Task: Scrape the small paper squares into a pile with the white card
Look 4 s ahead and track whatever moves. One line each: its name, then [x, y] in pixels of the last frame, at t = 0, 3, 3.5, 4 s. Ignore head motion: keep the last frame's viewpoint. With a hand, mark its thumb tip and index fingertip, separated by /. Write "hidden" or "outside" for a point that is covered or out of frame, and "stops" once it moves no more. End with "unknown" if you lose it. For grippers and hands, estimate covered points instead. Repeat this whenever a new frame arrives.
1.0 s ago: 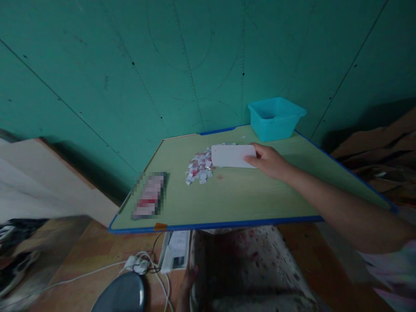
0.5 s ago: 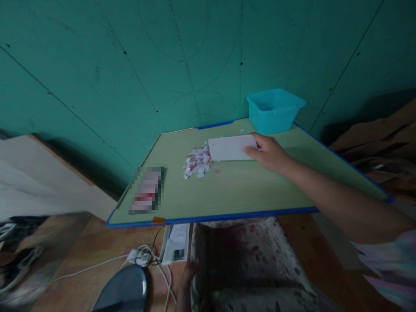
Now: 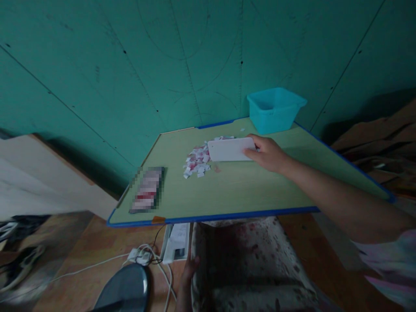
white card: [231, 150] [229, 192] [224, 164] [224, 158]
speckled fabric bin: [250, 266] hidden hidden [257, 280]
right hand: [244, 152]/[242, 150] [247, 193]/[248, 191] [239, 167]/[237, 164] [238, 162]/[238, 160]

